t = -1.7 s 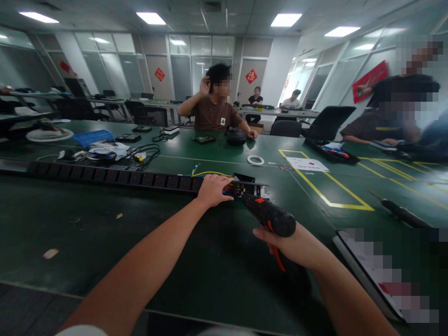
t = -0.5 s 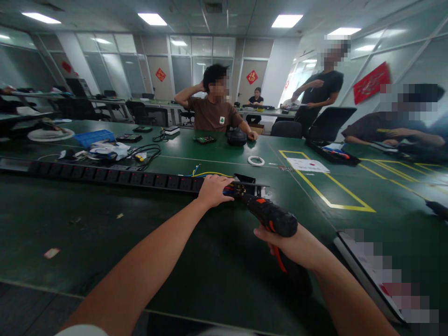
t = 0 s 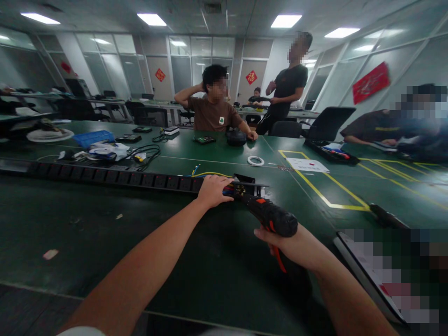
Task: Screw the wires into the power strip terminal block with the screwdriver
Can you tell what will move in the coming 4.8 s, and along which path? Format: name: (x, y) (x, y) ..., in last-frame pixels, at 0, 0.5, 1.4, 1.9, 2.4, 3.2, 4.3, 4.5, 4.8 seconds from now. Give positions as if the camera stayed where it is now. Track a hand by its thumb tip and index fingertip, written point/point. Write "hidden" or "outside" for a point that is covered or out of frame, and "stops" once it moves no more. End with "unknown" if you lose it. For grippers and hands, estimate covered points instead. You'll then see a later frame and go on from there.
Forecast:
right hand: (253, 232)/(265, 240) (253, 233)/(264, 238) (257, 231)/(263, 234) (256, 223)/(260, 224) (254, 222)/(259, 225) (254, 221)/(258, 225) (252, 222)/(261, 228) stops

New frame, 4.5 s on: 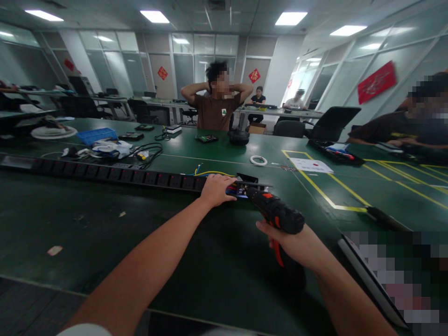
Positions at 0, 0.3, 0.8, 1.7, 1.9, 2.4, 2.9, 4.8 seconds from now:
left hand: (236, 198)/(236, 180) (236, 198)/(236, 180) (236, 198)/(236, 180) (235, 199)/(233, 178) (235, 199)/(234, 178) (236, 199)/(234, 179) (233, 198)/(232, 182) (307, 281)/(295, 251)
right hand: (256, 223)/(266, 229) (255, 224)/(266, 231) (256, 223)/(263, 227) (258, 223)/(267, 231) (259, 222)/(264, 225) (262, 221)/(266, 227) (266, 224)/(270, 234) (417, 325)/(399, 312)

